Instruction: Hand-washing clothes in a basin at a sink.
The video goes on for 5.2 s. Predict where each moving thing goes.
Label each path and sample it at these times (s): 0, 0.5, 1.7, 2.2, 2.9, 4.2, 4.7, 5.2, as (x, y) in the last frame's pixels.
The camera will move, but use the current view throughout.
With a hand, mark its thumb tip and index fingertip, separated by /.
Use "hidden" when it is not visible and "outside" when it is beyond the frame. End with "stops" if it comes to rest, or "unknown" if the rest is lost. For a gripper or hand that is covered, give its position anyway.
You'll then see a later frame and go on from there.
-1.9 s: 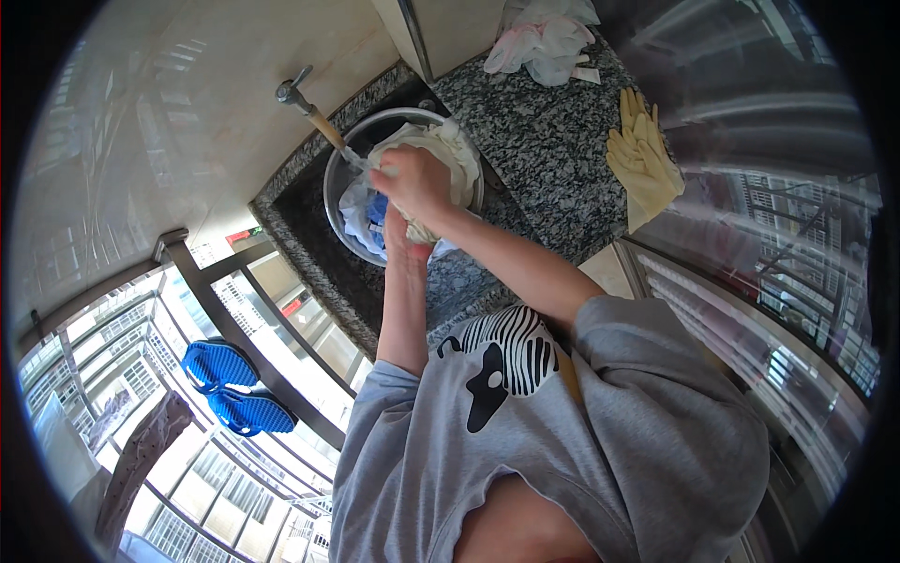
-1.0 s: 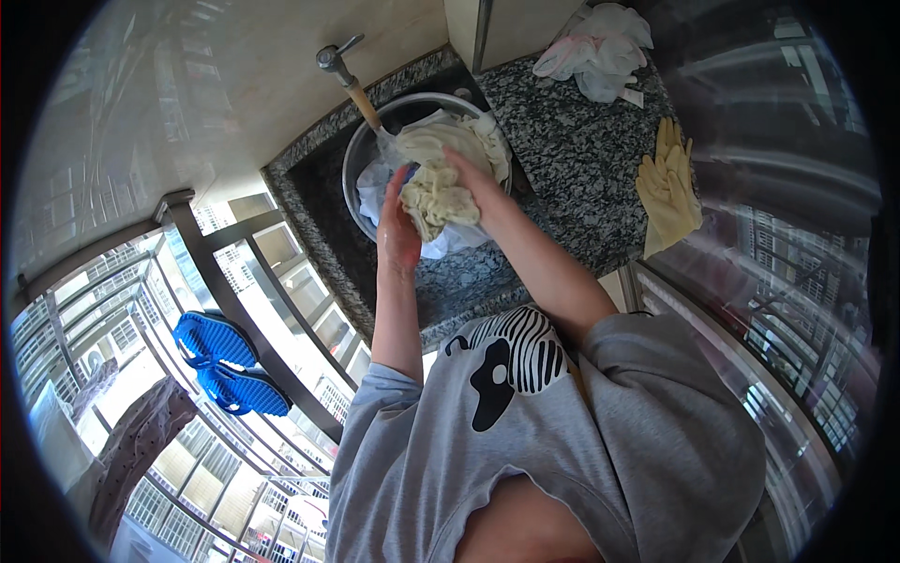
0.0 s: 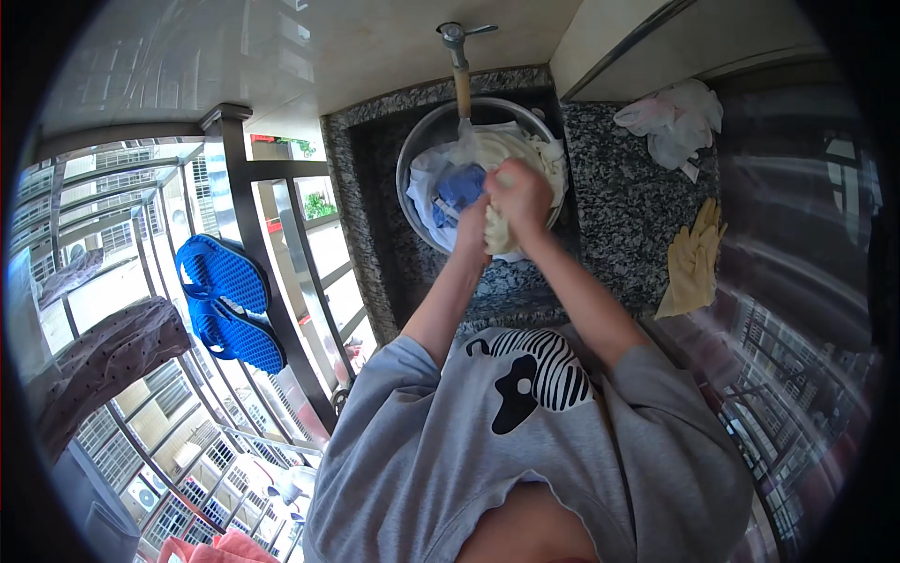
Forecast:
small cream garment: (498, 229) (466, 226) (503, 183) (459, 213) (444, 235) (442, 241) (496, 195) (498, 223)
small pale soap bar: (502, 179) (453, 247) hidden (480, 208) (436, 250) hidden hidden (498, 184)
left hand: (485, 189)/(499, 189) (461, 203)/(471, 201) (476, 165)/(498, 153) (457, 189)/(466, 172) (442, 215)/(461, 203) (448, 193)/(468, 190) (484, 198)/(486, 188) (488, 192)/(504, 186)
right hand: (489, 174)/(501, 177) (441, 228)/(453, 225) (525, 142)/(514, 151) (476, 191)/(485, 193) (429, 234)/(440, 226) (449, 199)/(462, 204) (514, 166)/(498, 167) (488, 189)/(498, 192)

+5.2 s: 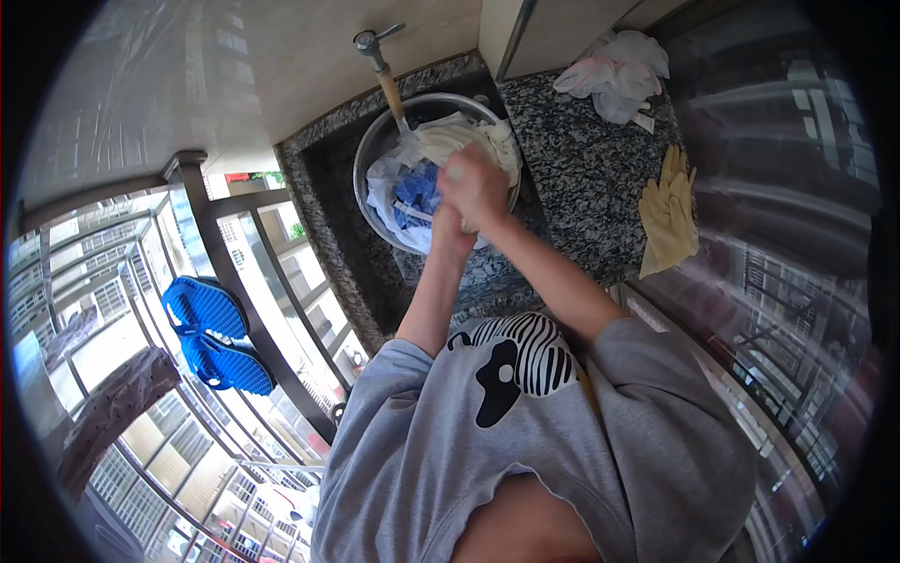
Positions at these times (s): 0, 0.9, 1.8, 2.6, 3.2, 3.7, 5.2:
small cream garment: (465, 211) (512, 204) (583, 159) stops
larger cream garment: (471, 139) (471, 139) (471, 139) (416, 140) (440, 132) (460, 122) (460, 122)
gray and black bra: hidden hidden (444, 197) (420, 192) (435, 185) (429, 215) (451, 194)
small pale soap bar: (454, 172) (499, 149) hidden (510, 114) hidden hidden hidden
left hand: (449, 182)/(466, 174) (485, 176)/(502, 168) (417, 166)/(404, 157) (345, 181)/(355, 184) (412, 187)/(402, 182) (401, 240)/(393, 254) (452, 240)/(448, 217)
right hand: (445, 178)/(455, 179) (477, 168)/(486, 165) (514, 170)/(506, 166) (475, 105)/(461, 103) (459, 147)/(444, 131) (464, 191)/(454, 173) (440, 189)/(447, 188)

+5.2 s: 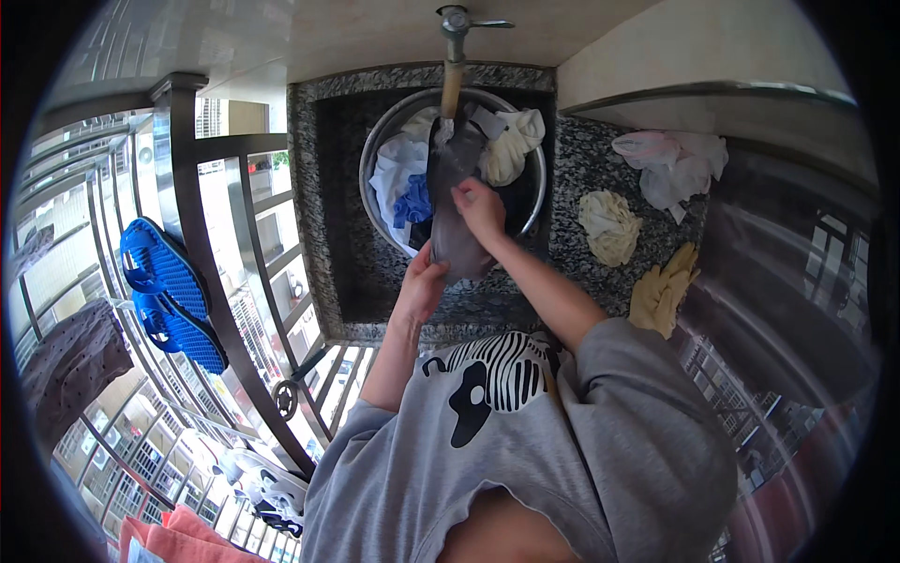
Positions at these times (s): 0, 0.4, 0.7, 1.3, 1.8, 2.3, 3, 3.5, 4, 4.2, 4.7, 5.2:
small cream garment: (609, 227) (609, 227) (609, 227) (625, 230) (662, 245) stops
gray and black bra: (458, 204) (493, 197) (490, 216) (576, 222) (550, 224) (556, 209) (541, 215) (578, 177) (566, 209) (563, 219) stops
small pale soap bar: hidden (482, 232) (504, 203) hidden hidden hidden hidden hidden hidden (599, 175) hidden hidden
left hand: (446, 258)/(448, 230) (468, 193)/(499, 190) (476, 208)/(504, 196) (555, 219)/(580, 202) (545, 248)/(539, 239) (542, 241)/(537, 240) (538, 235)/(530, 228) (593, 223)/(586, 197) (550, 277)/(539, 264) (542, 274)/(527, 263) stops
right hand: (449, 194)/(456, 195) (479, 208)/(488, 208) (498, 185)/(507, 188) (587, 207)/(591, 203) (571, 203)/(578, 202) (543, 206)/(552, 208) (560, 198)/(568, 197) (612, 180)/(608, 178) (554, 230)/(558, 224) (566, 188)/(573, 186) (567, 199)/(571, 200) (563, 195)/(571, 195)

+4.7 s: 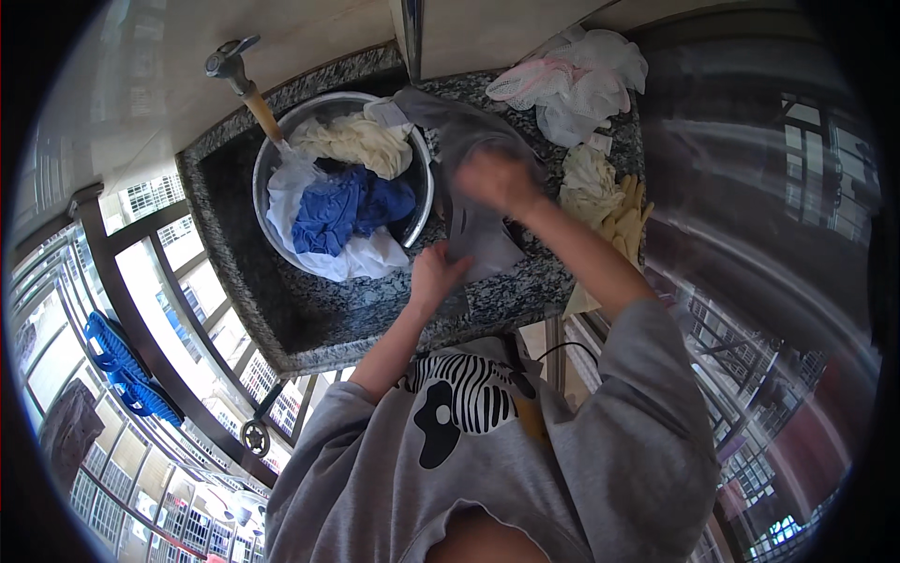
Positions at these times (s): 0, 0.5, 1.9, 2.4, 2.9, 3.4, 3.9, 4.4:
gray and black bra: (478, 190) (475, 190) (488, 178) (488, 178) (484, 186) (478, 160) (508, 152) (483, 185)
small pale soap bar: hidden hidden (533, 149) (529, 167) (505, 122) (504, 157) (600, 213) (537, 230)
metal faucet lever: (245, 45) (245, 45) (242, 46) (221, 94) stops
left hand: (470, 258)/(452, 254) (471, 253)/(451, 250) (288, 52)/(267, 28) (309, 138)/(316, 120) (474, 231)/(463, 223) (509, 232)/(502, 213) (493, 231)/(497, 196) (475, 242)/(470, 233)
right hand: (466, 169)/(469, 170) (458, 167)/(467, 164) (530, 113)/(529, 119) (520, 149)/(527, 150) (473, 131)/(483, 133) (489, 174)/(507, 158) (559, 142)/(526, 128) (514, 224)/(522, 214)

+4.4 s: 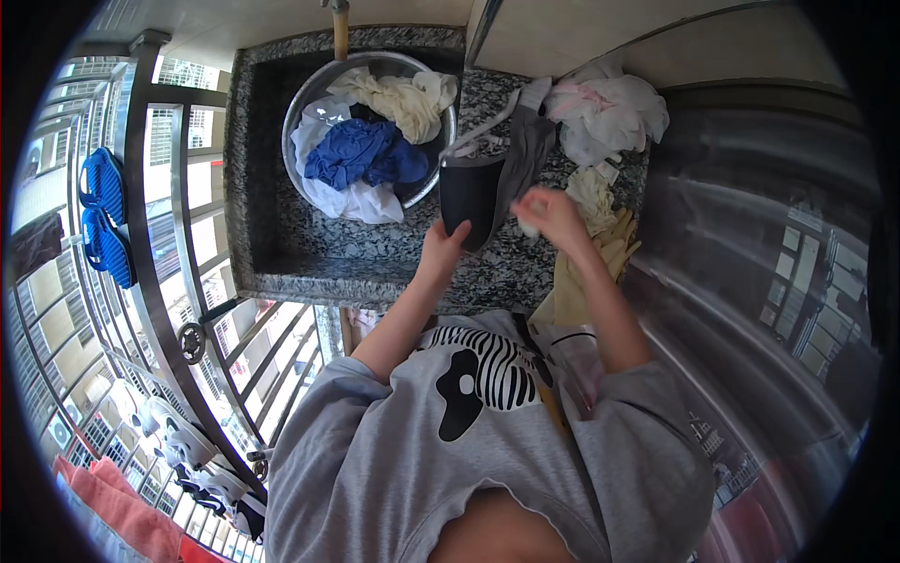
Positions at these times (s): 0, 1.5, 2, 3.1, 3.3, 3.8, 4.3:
small pale soap bar: (529, 222) (539, 152) hidden hidden hidden hidden hidden
left hand: (469, 220)/(466, 214) (465, 236)/(446, 241) (460, 232)/(438, 234) (461, 242)/(447, 257) (454, 238)/(436, 253) (464, 246)/(446, 261) (463, 243)/(444, 257)
right hand: (510, 210)/(520, 205) (513, 159)/(521, 159) (469, 186)/(476, 183) (468, 170)/(474, 165) (446, 201)/(449, 199) (479, 120)/(485, 120) (467, 163)/(470, 160)

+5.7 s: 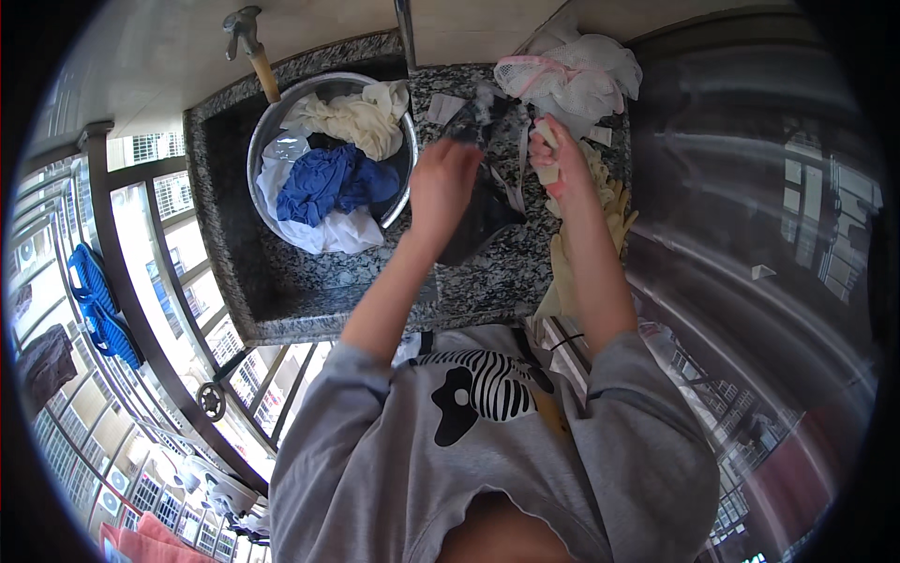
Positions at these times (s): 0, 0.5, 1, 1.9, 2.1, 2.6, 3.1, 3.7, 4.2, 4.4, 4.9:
gray and black bra: (487, 176) (462, 177) (462, 161) (485, 191) (480, 201) (460, 192) (469, 187) (486, 158) (478, 152) (514, 165) (527, 210)
small pale soap bar: (546, 152) hidden hidden (528, 129) (513, 132) (480, 138) (473, 122) (495, 132) (512, 141) (512, 150) (513, 177)
left hand: (471, 158)/(469, 148) (459, 218)/(454, 213) (448, 237)/(437, 237) (467, 188)/(471, 181) (442, 235)/(442, 228) (457, 234)/(452, 220) (454, 225)/(440, 233) (514, 202)/(499, 180) (503, 208)/(492, 194) (555, 221)/(539, 195) (344, 180)/(334, 170)
right hand: (545, 113)/(535, 121) (487, 138)/(484, 139) (421, 182)/(428, 178) (519, 103)/(518, 111) (434, 189)/(446, 185) (465, 134)/(477, 134) (455, 133)/(465, 132) (540, 124)/(541, 129) (493, 140)/(500, 139) (553, 106)/(561, 107) (488, 171)/(496, 169)

